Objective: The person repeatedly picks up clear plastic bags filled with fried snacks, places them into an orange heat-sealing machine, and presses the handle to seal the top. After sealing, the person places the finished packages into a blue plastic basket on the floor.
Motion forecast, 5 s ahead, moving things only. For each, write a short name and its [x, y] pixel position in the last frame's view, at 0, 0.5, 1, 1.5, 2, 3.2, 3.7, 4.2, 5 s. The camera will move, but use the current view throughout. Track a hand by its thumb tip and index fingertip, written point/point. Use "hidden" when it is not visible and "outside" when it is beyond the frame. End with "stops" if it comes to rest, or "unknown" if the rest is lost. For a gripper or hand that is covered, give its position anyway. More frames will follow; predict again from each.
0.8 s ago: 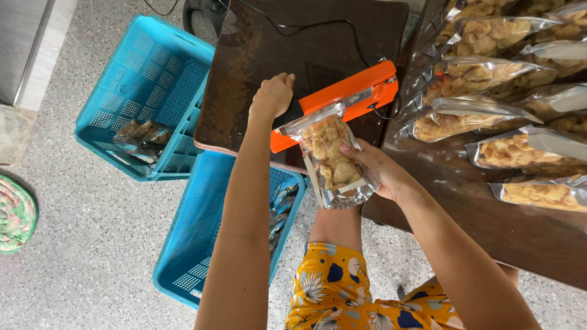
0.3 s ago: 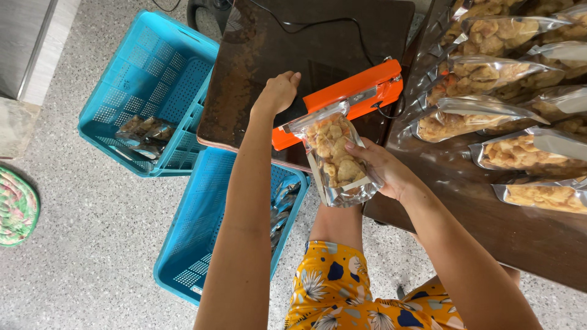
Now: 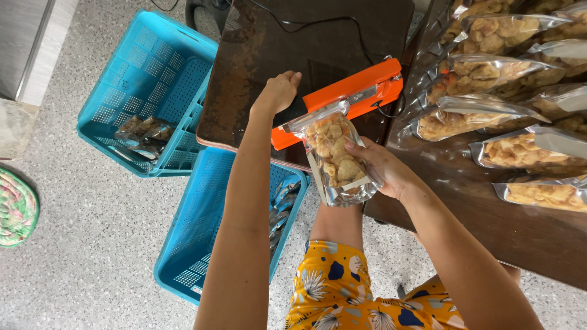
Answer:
clear bag of fried snacks: [334, 153] [334, 152] [339, 155] [361, 205] [246, 209] [266, 200] hidden hidden hidden
orange heat sealer with black handle: [341, 93] [340, 94] [340, 91] [325, 91] stops
clear bag of fried snacks: hidden hidden hidden hidden hidden hidden outside outside [477, 273]
left hand: [297, 72]/[295, 77] [297, 73]/[297, 79] [301, 60]/[298, 60] [336, 153]/[336, 127] [210, 197]/[216, 187] [269, 194]/[261, 178] [335, 171]/[333, 161] outside outside
right hand: [350, 143]/[339, 142] [351, 144]/[339, 141] [354, 148]/[343, 144] [376, 222]/[363, 186] [301, 221]/[293, 187] [374, 214]/[373, 198] [531, 232]/[527, 222] outside outside

